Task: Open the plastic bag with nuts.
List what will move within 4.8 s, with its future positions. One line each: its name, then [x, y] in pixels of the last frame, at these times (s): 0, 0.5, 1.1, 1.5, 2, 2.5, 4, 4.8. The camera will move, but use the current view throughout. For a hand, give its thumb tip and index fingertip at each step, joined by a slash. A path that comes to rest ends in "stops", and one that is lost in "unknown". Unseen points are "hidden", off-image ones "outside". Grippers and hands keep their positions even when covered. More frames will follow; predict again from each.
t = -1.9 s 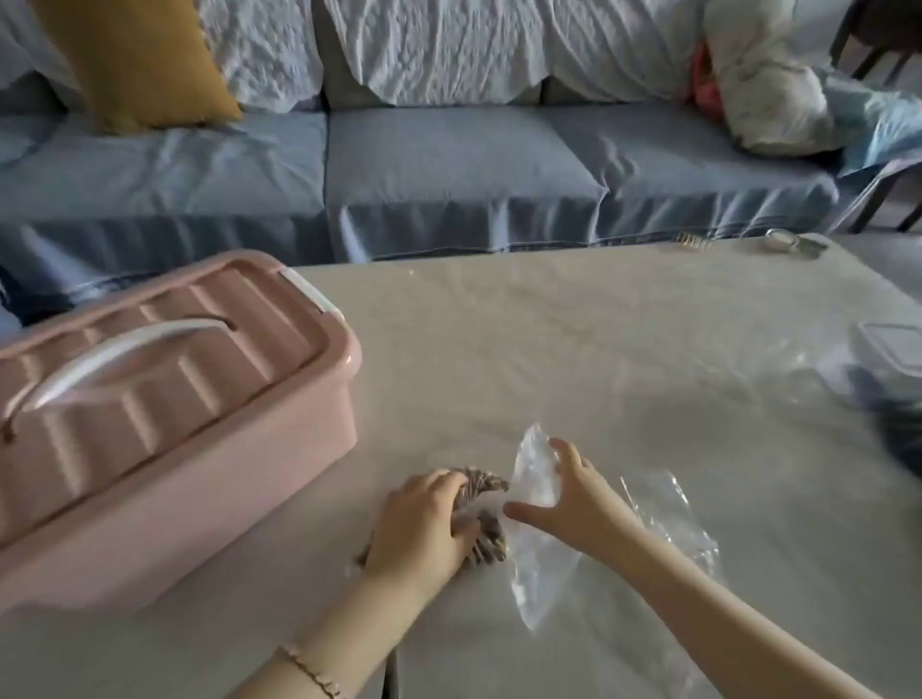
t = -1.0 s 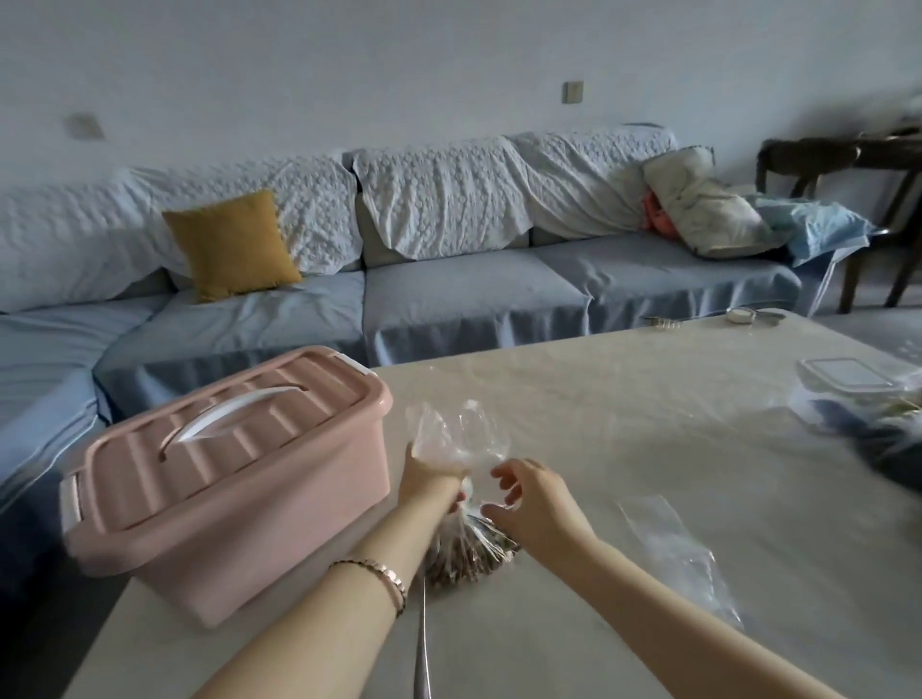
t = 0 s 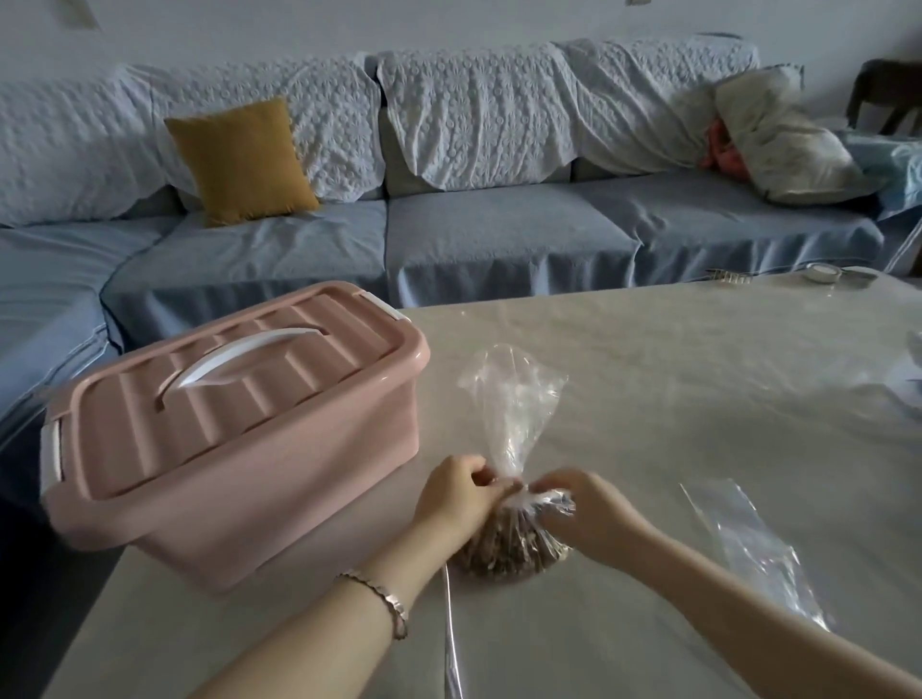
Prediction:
clear plastic bag of nuts: [510, 497] [506, 509] [488, 525] [463, 552] [512, 609] [490, 682] [514, 553] [505, 560]
long metal spoon: [449, 627] [449, 627] [449, 627] [431, 627] [524, 392] [457, 483] [540, 478] [495, 489]
left hand: [523, 477]/[496, 492] [483, 466]/[476, 475] [403, 415]/[393, 427] [385, 432]/[389, 435] [421, 458]/[450, 462] [431, 530]/[464, 547] [442, 523]/[424, 451] [425, 537]/[441, 484]
right hand: [539, 508]/[531, 482] [517, 492]/[535, 468] [438, 617]/[466, 598] [456, 625]/[460, 656] [518, 425]/[519, 412] [481, 489]/[485, 486] [561, 522]/[555, 512] [506, 518]/[520, 507]

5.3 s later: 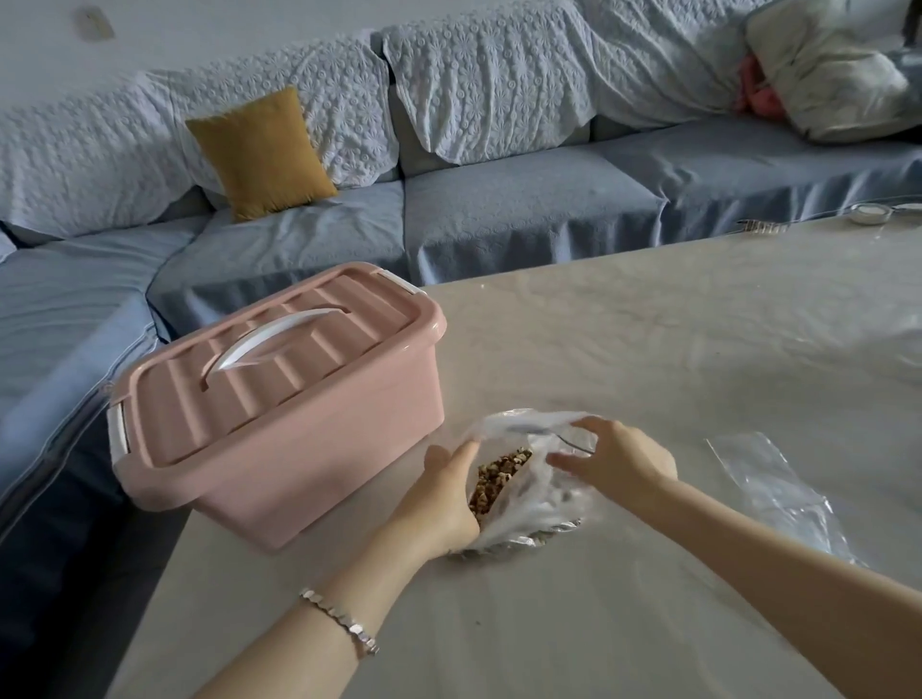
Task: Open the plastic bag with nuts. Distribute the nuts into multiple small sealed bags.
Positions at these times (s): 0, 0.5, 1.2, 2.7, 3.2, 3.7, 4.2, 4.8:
clear plastic bag of nuts: [524, 487] [543, 493] [540, 506] stops
long metal spoon: [565, 440] [586, 463] [580, 499] stops
small zip bag with red seal: hidden hidden [771, 551] [519, 520] [539, 519] [554, 536] [529, 546] [539, 591]
left hand: [458, 510]/[475, 436] [523, 540]/[483, 445] [521, 520]/[532, 492] [535, 509]/[508, 465] [584, 539]/[564, 540] [560, 532]/[567, 582] [517, 537]/[506, 576] [596, 651]/[541, 487]
right hand: [543, 451]/[560, 413] [572, 494]/[585, 461] [709, 496]/[729, 481] [541, 497]/[540, 499] [547, 515]/[560, 505] [543, 530]/[559, 518] [543, 541]/[542, 537] [528, 555]/[526, 562]

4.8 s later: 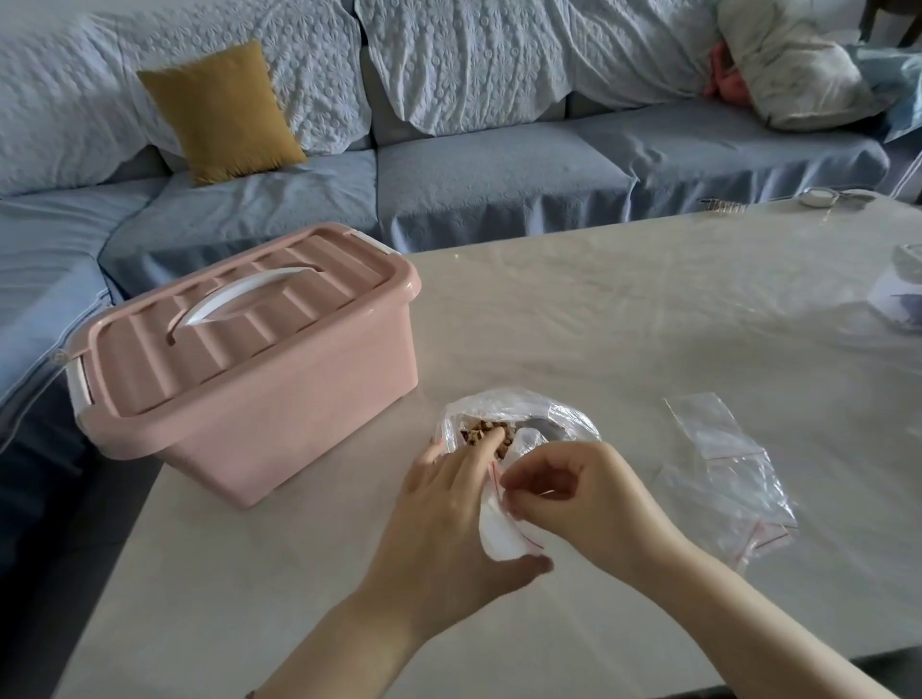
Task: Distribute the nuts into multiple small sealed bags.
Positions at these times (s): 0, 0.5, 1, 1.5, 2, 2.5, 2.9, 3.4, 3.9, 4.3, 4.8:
long metal spoon: [545, 429] [545, 429] [545, 429] [585, 473] [579, 426] [519, 440] [502, 469] [565, 447] [591, 379] [520, 382] [547, 366]
small zip bag with red seal: [507, 519] [509, 529] [504, 541] [451, 526] [421, 528] [439, 526] [438, 515] [412, 454] [479, 440] [487, 449] [406, 463]
left hand: [557, 567]/[510, 429] [528, 554]/[505, 506] [517, 557]/[498, 509] [496, 520]/[460, 512] [471, 527]/[424, 503] [482, 523]/[442, 499] [483, 517]/[452, 491] [461, 455]/[422, 440] [519, 444]/[475, 422] [524, 446]/[476, 423] [444, 442]/[406, 440]
right hand: [497, 488]/[495, 491] [533, 505]/[487, 506] [462, 590]/[454, 504] [592, 501]/[599, 470] [616, 446]/[601, 457] [550, 429]/[547, 442] [523, 458]/[528, 486] [599, 422]/[582, 442] [634, 336]/[616, 363] [522, 328]/[524, 370] [571, 324]/[560, 360]

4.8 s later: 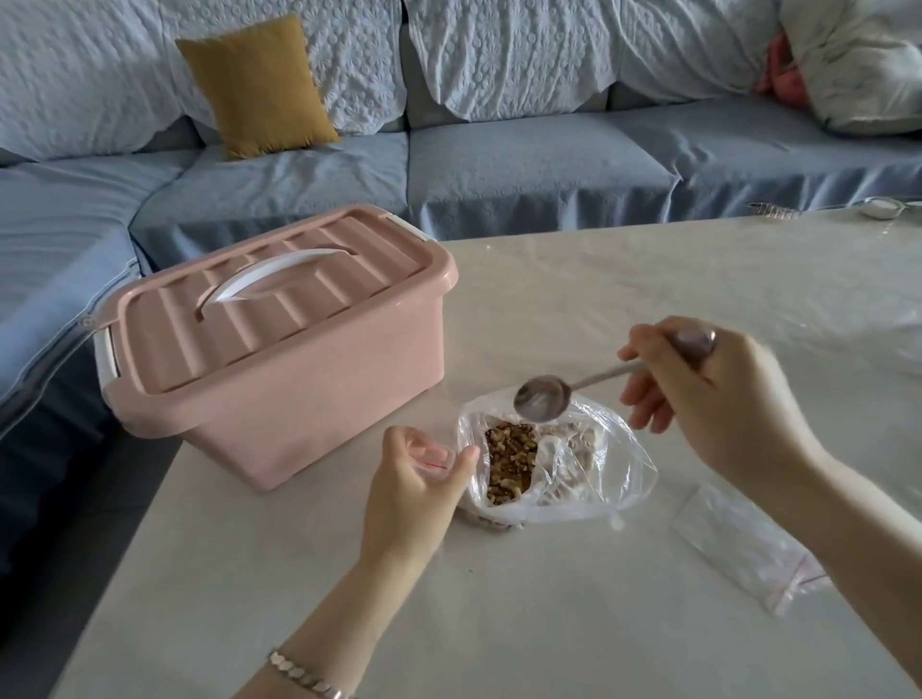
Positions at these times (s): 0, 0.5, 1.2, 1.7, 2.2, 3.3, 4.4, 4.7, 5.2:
long metal spoon: [605, 376] [553, 467] [613, 452] [604, 402] [614, 399] [611, 467] [587, 399] [551, 441] [559, 467]
small zip bag with red seal: [435, 464] [465, 501] [442, 450] [511, 462] [453, 482] [436, 467] [451, 475] [456, 497] [460, 513]
left hand: [476, 444]/[435, 440] [511, 492]/[471, 484] [489, 449]/[448, 430] [549, 465]/[497, 439] [493, 473]/[449, 460] [479, 460]/[439, 443] [482, 459]/[443, 448] [487, 475]/[450, 468] [489, 480]/[455, 480]
right hand: [632, 331]/[617, 370] [570, 442]/[556, 465] [656, 426]/[633, 447] [629, 336]/[616, 380] [635, 359]/[622, 397] [651, 439]/[625, 457] [613, 362]/[598, 392] [574, 450]/[555, 446] [574, 471]/[558, 482]

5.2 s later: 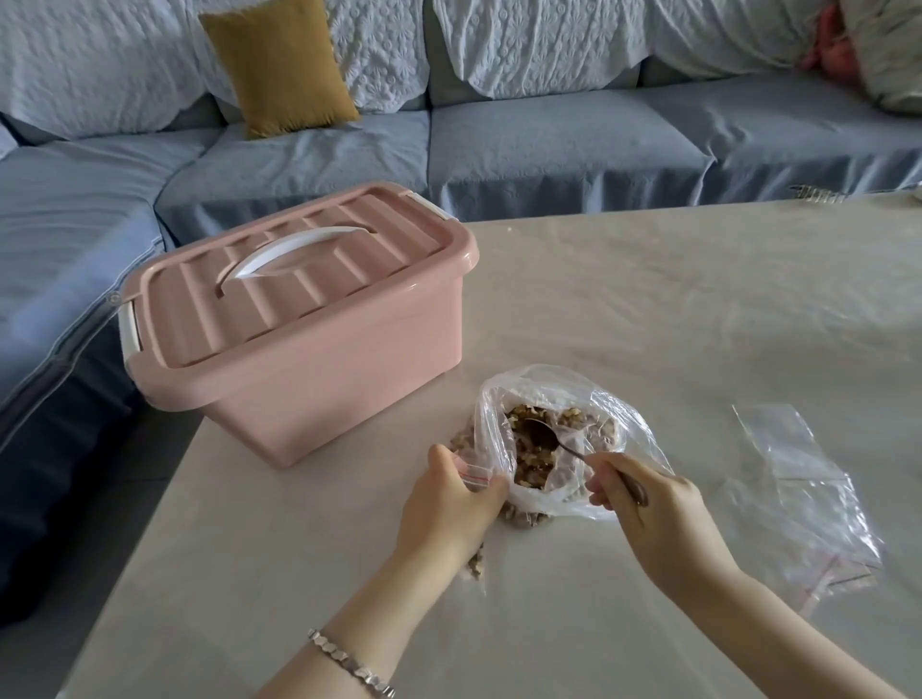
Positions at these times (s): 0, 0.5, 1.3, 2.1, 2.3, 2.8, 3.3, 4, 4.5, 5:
long metal spoon: [579, 455] [585, 476] [664, 419] [591, 377] [580, 413] [599, 454] [594, 488] [662, 414] [599, 444] [575, 464]
small zip bag with red seal: [475, 497] [485, 501] [490, 428] [506, 453] [511, 456] [460, 492] [492, 497] [484, 467] [492, 458] [494, 472]
left hand: [505, 466]/[471, 465] [512, 474]/[482, 467] [524, 423]/[491, 409] [536, 444]/[497, 429] [542, 446]/[500, 423] [487, 482]/[458, 470] [523, 496]/[490, 478] [512, 463]/[479, 444] [524, 435]/[475, 426] [520, 450]/[477, 434]
right hand: [595, 459]/[577, 470] [606, 468]/[586, 488] [717, 387]/[685, 409] [592, 316]/[586, 372] [584, 367]/[572, 410] [622, 445]/[601, 458] [609, 460]/[590, 486] [724, 377]/[683, 404] [647, 405]/[609, 441] [631, 455]/[581, 461]

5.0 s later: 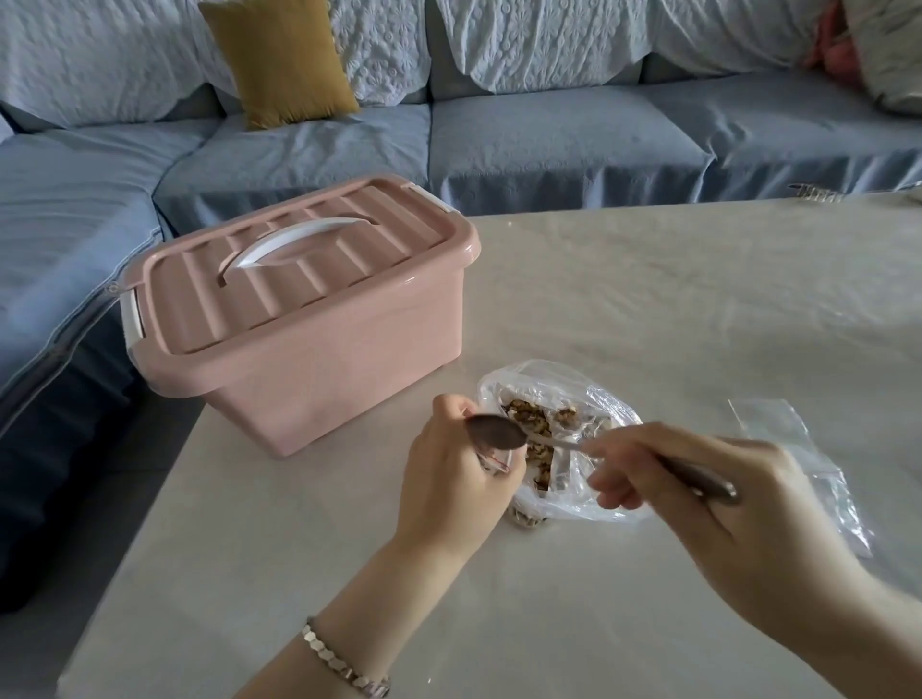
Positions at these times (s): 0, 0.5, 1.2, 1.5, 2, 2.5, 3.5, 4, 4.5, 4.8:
long metal spoon: [576, 447] [654, 431] outside outside outside [599, 507] [638, 594] stops
small zip bag with red seal: [494, 461] [391, 461] [381, 456] stops
small zip bag with red seal: hidden hidden [743, 530] [743, 530] [637, 468] [456, 444] [538, 467] [564, 474] [563, 486] [548, 481]
left hand: [520, 440]/[477, 423] [406, 428]/[372, 424] [661, 471]/[660, 461] [756, 521]/[718, 467] [657, 449]/[642, 458] [451, 439]/[451, 444] [478, 463]/[455, 427] [582, 493]/[586, 499] [563, 469]/[562, 488] [539, 464]/[556, 482]
right hand: [631, 439]/[581, 446] [690, 407]/[658, 430] outside/[881, 399] outside outside/[861, 452] [621, 560]/[593, 525] [580, 485]/[577, 485] [554, 503]/[575, 493] [532, 505]/[557, 490] [532, 500]/[548, 480]

